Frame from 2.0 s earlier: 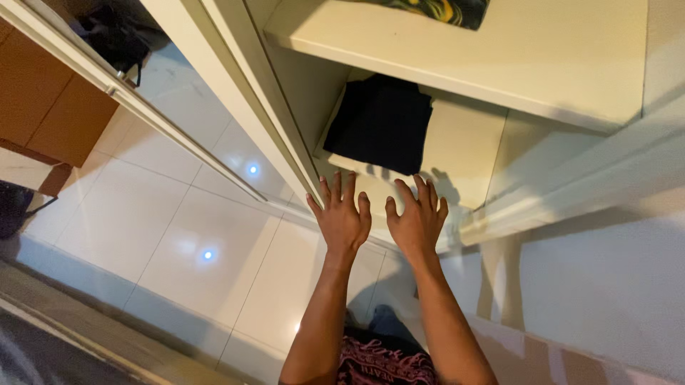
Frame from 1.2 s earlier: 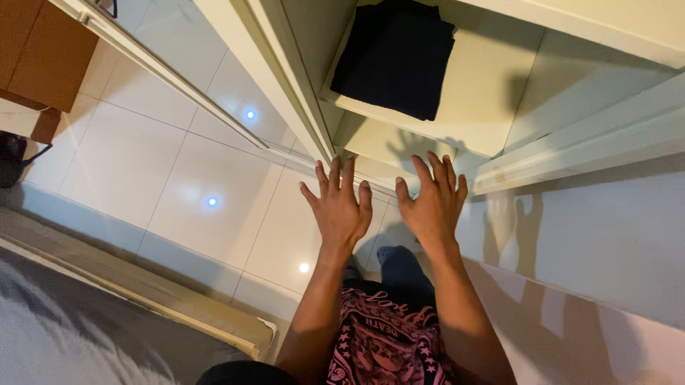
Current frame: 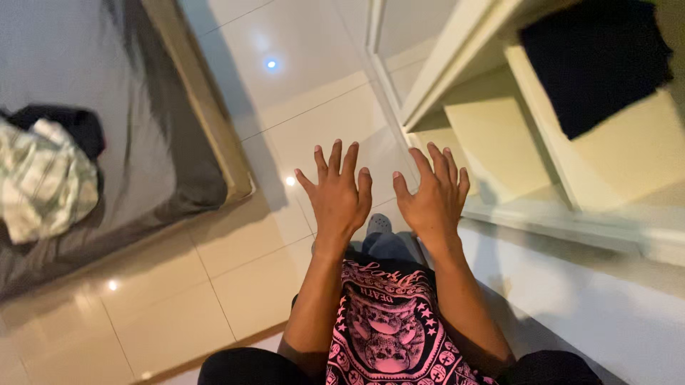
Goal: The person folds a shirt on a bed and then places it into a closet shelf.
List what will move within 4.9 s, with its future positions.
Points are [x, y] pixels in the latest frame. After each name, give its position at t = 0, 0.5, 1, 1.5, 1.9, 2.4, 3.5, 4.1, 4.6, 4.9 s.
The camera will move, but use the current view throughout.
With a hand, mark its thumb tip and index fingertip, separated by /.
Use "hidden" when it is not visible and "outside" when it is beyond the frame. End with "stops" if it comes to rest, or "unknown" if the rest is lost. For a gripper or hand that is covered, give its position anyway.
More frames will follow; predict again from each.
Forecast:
left hand: [365, 171]/[354, 143] [293, 210]/[270, 195] [291, 250]/[266, 242] [258, 210]/[238, 212] [223, 177]/[205, 188] [185, 185]/[170, 201] [80, 219]/[67, 228] [40, 222]/[24, 226] [11, 197]/outside outside
right hand: [397, 176]/[412, 150] [322, 193]/[318, 162] [318, 221]/[304, 192] [283, 176]/[266, 155] [236, 141]/[217, 124] [190, 150]/[173, 139] [94, 185]/[74, 170] [63, 184]/[51, 166] [37, 169]/[29, 149] [41, 167]/[37, 146]

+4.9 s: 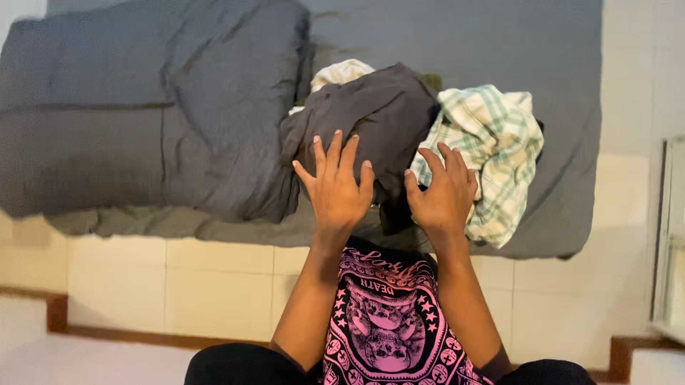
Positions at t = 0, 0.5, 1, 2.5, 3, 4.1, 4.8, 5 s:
dark gray t-shirt: [369, 120] [369, 120] [369, 120] [380, 137] [389, 135] [380, 142] [372, 148] [366, 148]
left hand: [367, 165]/[354, 137] [388, 168]/[379, 141] [376, 184]/[368, 166] [357, 194]/[362, 181] [376, 200]/[382, 178] [365, 206]/[363, 188] [367, 215]/[365, 209] [377, 203]/[361, 206]
right hand: [408, 173]/[423, 149] [418, 194]/[428, 174] [409, 196]/[412, 176] [385, 191]/[386, 173] [392, 194]/[399, 179] [394, 193]/[389, 179] [400, 189]/[392, 180] [389, 197]/[379, 186]

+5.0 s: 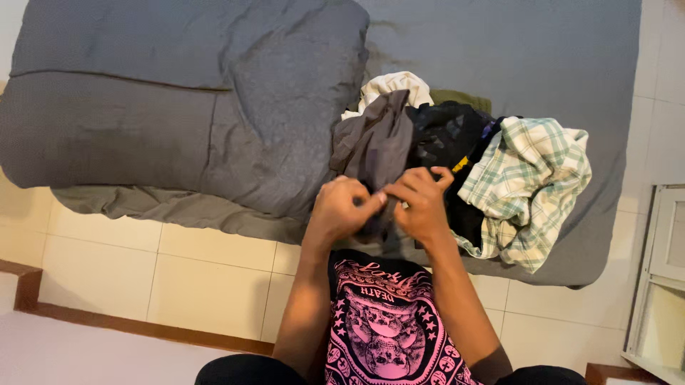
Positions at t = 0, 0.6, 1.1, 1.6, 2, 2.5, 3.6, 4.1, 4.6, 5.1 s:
dark gray t-shirt: [375, 152] [359, 153] [349, 164] [344, 170] [377, 171] [359, 176] [194, 262] [177, 249] [162, 237] [165, 214]
left hand: [386, 204]/[370, 206] [359, 185]/[356, 178] [339, 236]/[347, 227] [355, 213]/[348, 206] [387, 218]/[377, 190] [323, 240]/[311, 229] [117, 309]/[110, 299] [123, 295]/[116, 294] [93, 275]/[78, 281] [83, 256]/[65, 257]
right hand: [398, 199]/[389, 188] [381, 201]/[371, 177] [383, 175]/[361, 155] [360, 173]/[358, 161] [415, 158]/[429, 155] [412, 156]/[419, 147] [207, 212]/[195, 204] [201, 204]/[187, 204] [183, 176]/[179, 178] [211, 164]/[199, 158]

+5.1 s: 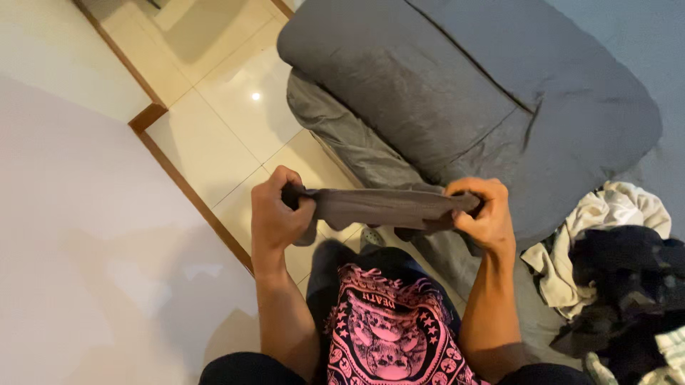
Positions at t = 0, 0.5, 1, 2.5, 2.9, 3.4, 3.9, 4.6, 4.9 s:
dark gray t-shirt: [380, 210] [404, 174] [409, 161] [444, 136] [470, 117] [474, 128] [455, 145] [487, 106] [462, 121]
left hand: [304, 195]/[296, 187] [321, 123]/[324, 107] [360, 64]/[362, 62] [377, 27]/[371, 30] [416, 1]/[405, 3] [426, 14]/[426, 9] [425, 94]/[431, 42] [482, 40]/outside [464, 57]/outside
right hand: [458, 207]/[451, 194] [502, 184]/[506, 168] [519, 210]/[522, 205] [518, 185]/[538, 190] [594, 158]/[595, 168] [567, 171]/[576, 173] [522, 169]/[560, 171] [577, 99]/[640, 117] [538, 102]/[589, 105]

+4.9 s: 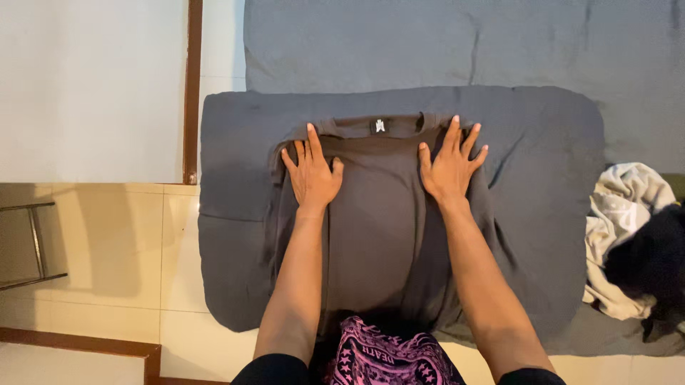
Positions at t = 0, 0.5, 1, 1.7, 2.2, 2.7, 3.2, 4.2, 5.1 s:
dark gray t-shirt: [377, 219] [379, 217] [384, 221] [374, 231] [371, 230] [366, 236] [362, 234] [351, 231] [364, 233]
left hand: [337, 160]/[305, 124] [335, 159]/[314, 126] [338, 159]/[327, 135] [328, 246]/[308, 223] [274, 260]/[264, 256] [266, 255]/[260, 254] [265, 243]/[259, 240] [228, 230]/[220, 233] [268, 187]/[258, 181]
right hand: [421, 146]/[460, 118] [415, 147]/[441, 121] [417, 149]/[439, 128] [314, 212]/[318, 180] [284, 246]/[265, 221] [279, 226]/[276, 226] [263, 225]/[255, 220] [256, 192]/[250, 187] [312, 164]/[312, 154]

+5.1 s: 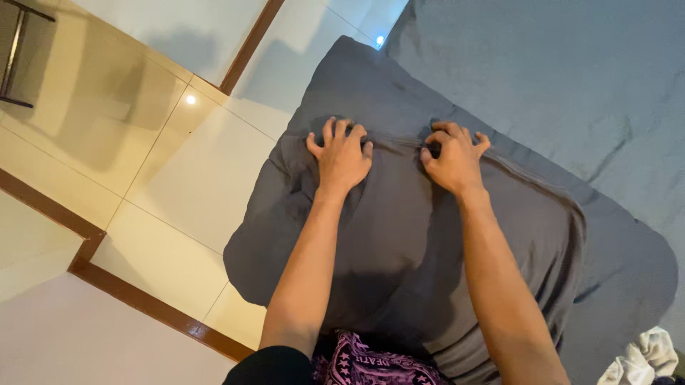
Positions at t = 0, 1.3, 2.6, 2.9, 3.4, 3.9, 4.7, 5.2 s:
dark gray t-shirt: [439, 246] [451, 246] [453, 264] [457, 262] [476, 264] [476, 254] [468, 243] [467, 257]
left hand: [369, 146]/[363, 135] [323, 190]/[314, 182] [329, 300]/[321, 308] [331, 307]/[325, 309] [344, 260]/[339, 259] [350, 203]/[338, 199] [337, 161]/[329, 166] [352, 172]/[340, 152]
right hand: [425, 151]/[430, 141] [338, 211]/[340, 193] [362, 252]/[355, 248] [358, 255]/[353, 252] [361, 254]/[354, 247] [363, 198]/[358, 188] [355, 129]/[352, 122] [359, 154]/[357, 128]

